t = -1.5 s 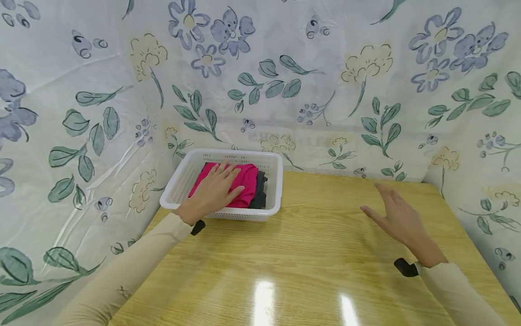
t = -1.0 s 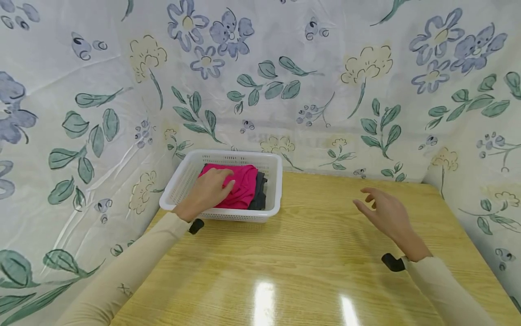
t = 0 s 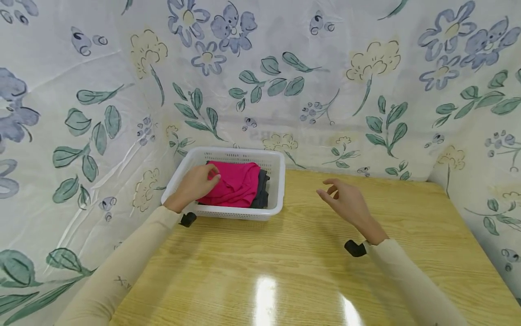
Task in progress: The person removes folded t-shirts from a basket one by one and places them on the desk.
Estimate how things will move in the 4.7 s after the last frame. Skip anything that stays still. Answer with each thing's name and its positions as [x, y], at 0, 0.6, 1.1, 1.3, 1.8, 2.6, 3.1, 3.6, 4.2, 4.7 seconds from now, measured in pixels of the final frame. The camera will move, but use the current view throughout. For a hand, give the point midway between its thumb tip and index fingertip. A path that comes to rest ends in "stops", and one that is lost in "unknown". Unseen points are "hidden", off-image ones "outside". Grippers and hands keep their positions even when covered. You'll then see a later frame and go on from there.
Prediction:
left hand: [207, 175] [199, 173] [192, 172] [189, 173] [189, 171] [193, 171] [194, 171] [198, 174] [204, 178] [204, 179]
right hand: [306, 187] [277, 181] [254, 180] [248, 180] [240, 180] [234, 180] [231, 179] [230, 179] [227, 182] [227, 184]

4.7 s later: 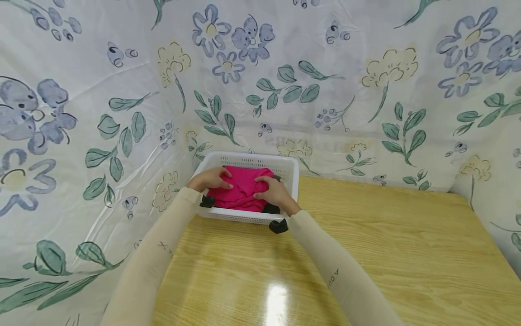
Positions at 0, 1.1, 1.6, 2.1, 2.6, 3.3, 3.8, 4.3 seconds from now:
pink folded t-shirt: [242, 187] [243, 183] [248, 180] [254, 179] [267, 177] [286, 177] [304, 177] [319, 181]
left hand: [219, 182] [219, 176] [224, 173] [229, 172] [240, 170] [258, 169] [275, 170] [289, 174]
right hand: [241, 187] [246, 181] [251, 177] [259, 175] [271, 173] [290, 173] [308, 175] [322, 178]

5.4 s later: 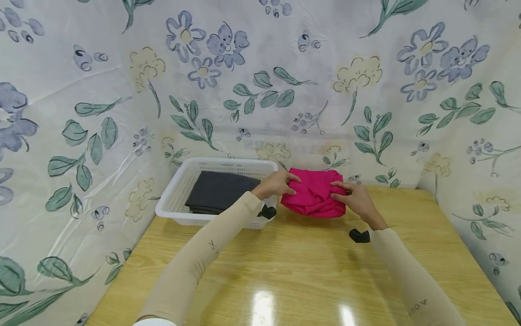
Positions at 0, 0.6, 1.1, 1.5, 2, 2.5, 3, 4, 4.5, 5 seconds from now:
pink folded t-shirt: [314, 192] [314, 199] [313, 202] stops
left hand: [285, 187] [285, 194] [284, 196] [280, 200] [288, 196] [288, 184] [273, 176] [241, 176] [226, 173] [211, 173]
right hand: [316, 189] [313, 195] [312, 197] [313, 198] [321, 193] [317, 183] [302, 182] [265, 180] [244, 186] [232, 191]

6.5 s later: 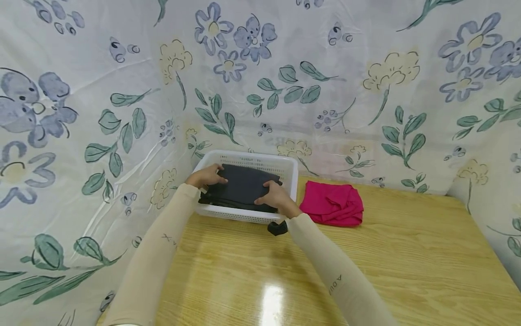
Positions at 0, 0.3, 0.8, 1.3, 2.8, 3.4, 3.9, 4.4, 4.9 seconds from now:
dark gray folded t-shirt: [243, 186] [243, 185] [243, 184] [243, 186] [253, 174] [243, 186] [243, 186] [244, 186] [245, 180]
left hand: [213, 174] [216, 176] [215, 176] [216, 174] [220, 163] [218, 175] [217, 175] [217, 175] [215, 170]
right hand: [246, 192] [245, 188] [245, 184] [245, 187] [257, 172] [245, 183] [244, 184] [246, 185] [249, 177]

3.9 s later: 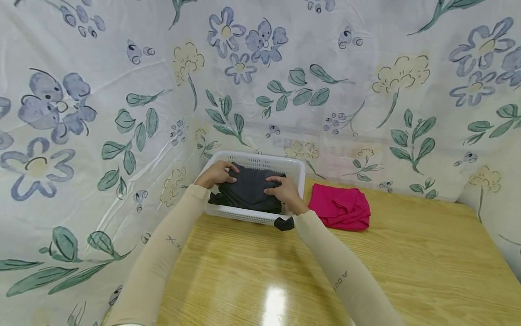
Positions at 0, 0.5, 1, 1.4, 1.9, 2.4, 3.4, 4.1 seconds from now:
dark gray folded t-shirt: [252, 186] [252, 186] [254, 180] [260, 175] [275, 173] [289, 172] [310, 172] [326, 176]
left hand: [225, 176] [226, 175] [224, 170] [228, 166] [240, 165] [252, 164] [273, 164] [288, 167]
right hand: [252, 185] [253, 186] [257, 178] [266, 172] [281, 170] [295, 169] [320, 172] [336, 175]

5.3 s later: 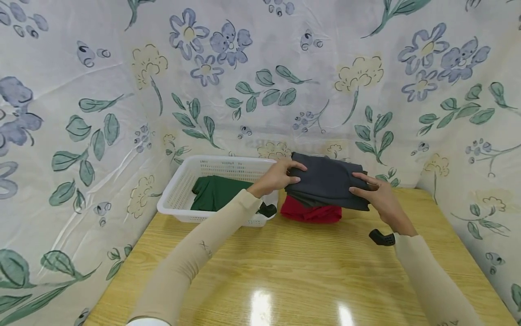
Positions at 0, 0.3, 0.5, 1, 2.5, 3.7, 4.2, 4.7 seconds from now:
dark gray folded t-shirt: [327, 181] [336, 184] [341, 187] [357, 191] [380, 200] [378, 209] stops
left hand: [289, 175] [298, 177] [302, 179] [319, 183] [340, 195] [337, 203] [333, 197] [323, 189]
right hand: [336, 180] [345, 183] [350, 185] [366, 189] [386, 197] [387, 206] [385, 197] [354, 187]

